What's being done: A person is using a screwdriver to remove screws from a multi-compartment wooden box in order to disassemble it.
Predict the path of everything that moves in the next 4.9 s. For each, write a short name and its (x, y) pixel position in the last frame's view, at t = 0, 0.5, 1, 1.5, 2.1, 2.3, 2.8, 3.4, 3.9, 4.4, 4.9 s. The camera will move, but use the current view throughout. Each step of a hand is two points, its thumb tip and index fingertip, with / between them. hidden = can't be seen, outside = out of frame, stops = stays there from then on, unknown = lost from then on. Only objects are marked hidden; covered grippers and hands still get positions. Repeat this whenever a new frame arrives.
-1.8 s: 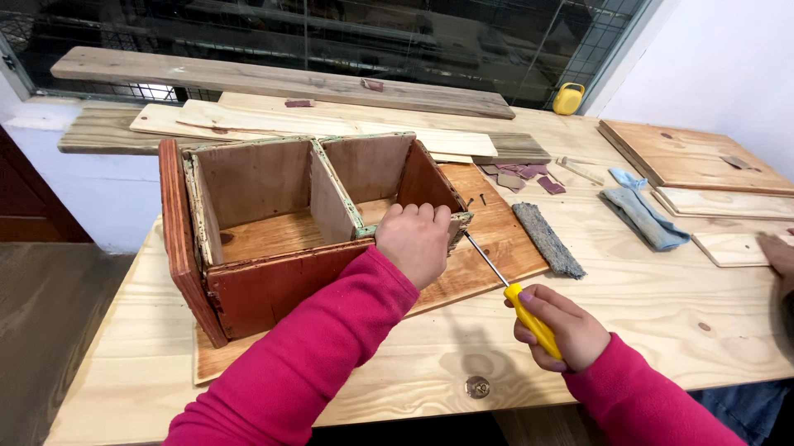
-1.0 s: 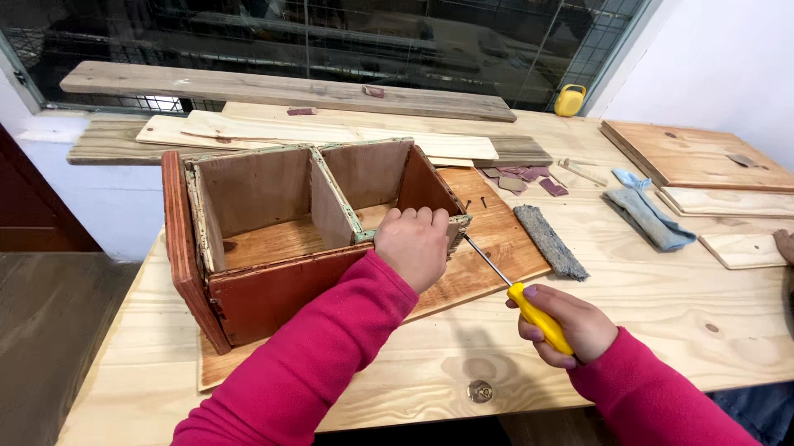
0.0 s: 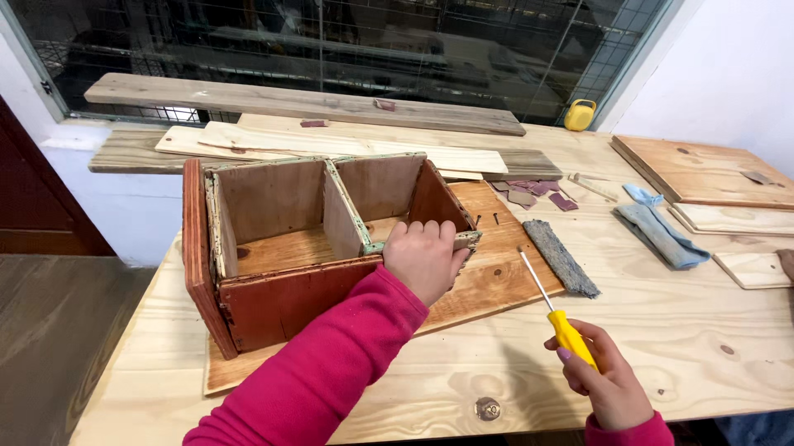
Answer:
yellow-handled screwdriver: (558, 322) (541, 322) (533, 323) (528, 319) (518, 312) (529, 314) (527, 314) (530, 317) (522, 317) (525, 319) (517, 325)
left hand: (467, 252)/(443, 242) (476, 249)/(457, 243) (468, 257)/(457, 243) (468, 254)/(457, 243) (466, 248)/(457, 240) (464, 247)/(456, 244) (467, 252)/(457, 242) (468, 256)/(455, 243) (468, 255)/(455, 243) (496, 278)/(504, 274) (498, 295)/(494, 303)
right hand: (563, 353)/(562, 328) (549, 352)/(555, 326) (553, 345)/(537, 323) (553, 334)/(535, 316) (528, 330)/(530, 305) (541, 336)/(543, 313) (533, 332)/(539, 315) (550, 330)/(533, 320) (527, 337)/(539, 312) (537, 349)/(547, 319) (543, 352)/(526, 328)

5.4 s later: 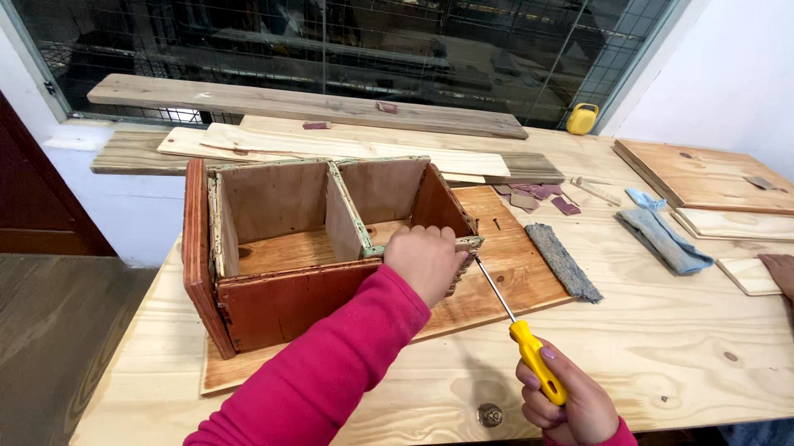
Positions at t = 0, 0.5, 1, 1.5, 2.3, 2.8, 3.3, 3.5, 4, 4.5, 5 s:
yellow-handled screwdriver: (520, 331) (518, 322) (521, 327) (523, 326) (523, 323) (528, 317) (525, 329) (522, 329) (522, 326) (519, 327) (522, 333)
right hand: (544, 348)/(514, 340) (525, 346)/(535, 316) (534, 351)/(527, 335) (548, 342)/(514, 334) (538, 340)/(526, 325) (540, 336)/(540, 305) (548, 340)/(523, 336) (545, 338)/(516, 338) (544, 332)/(514, 328) (522, 349)/(532, 313) (547, 342)/(515, 341)

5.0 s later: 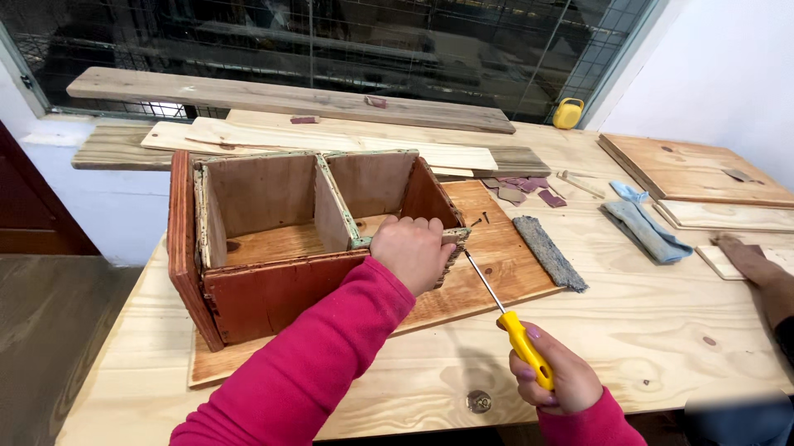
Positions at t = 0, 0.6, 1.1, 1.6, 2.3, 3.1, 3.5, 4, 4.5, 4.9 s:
right hand: (532, 328)/(501, 328) (533, 329)/(501, 322) (517, 332)/(501, 315) (516, 331)/(519, 297) (513, 335)/(523, 317) (518, 333)/(522, 318) (532, 322)/(512, 323) (523, 325)/(529, 297) (539, 322)/(514, 322) (524, 324)/(536, 302)

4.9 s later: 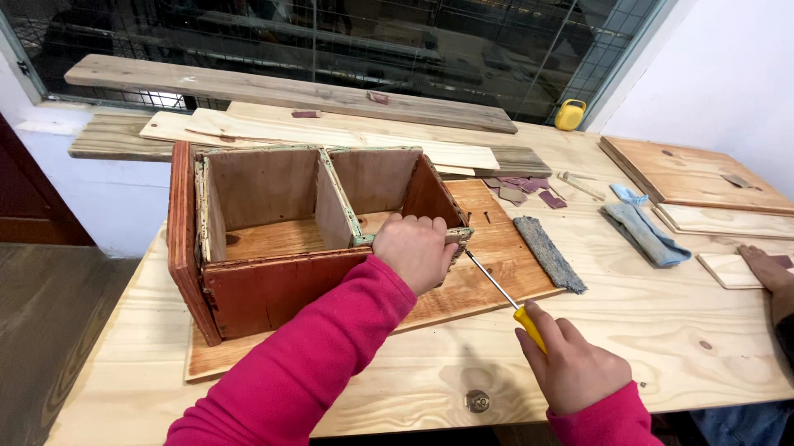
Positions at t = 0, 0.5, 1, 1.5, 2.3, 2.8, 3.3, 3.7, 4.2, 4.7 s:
yellow-handled screwdriver: (521, 315) (518, 321) (519, 318) (512, 322) (515, 322) (514, 323) (514, 324) (515, 322) (514, 320) (504, 322)
right hand: (524, 326)/(536, 304) (535, 328)/(521, 333) (519, 343)/(532, 318) (536, 335)/(508, 333) (525, 346)/(525, 321) (535, 338)/(520, 323) (537, 339)/(521, 324) (539, 336)/(519, 323) (537, 335)/(519, 325) (524, 329)/(509, 331)

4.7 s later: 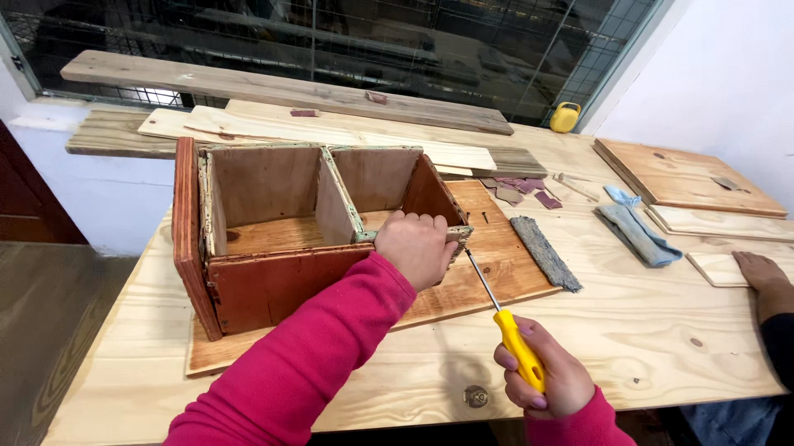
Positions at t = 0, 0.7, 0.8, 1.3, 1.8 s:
left hand: (454, 243)/(432, 235) (454, 244)/(432, 235) (453, 244)/(431, 236) (458, 246)/(440, 231) (503, 304)/(506, 302)
right hand: (523, 327)/(509, 328) (529, 335)/(514, 310) (528, 332)/(511, 310) (538, 348)/(549, 328) (545, 352)/(543, 327)

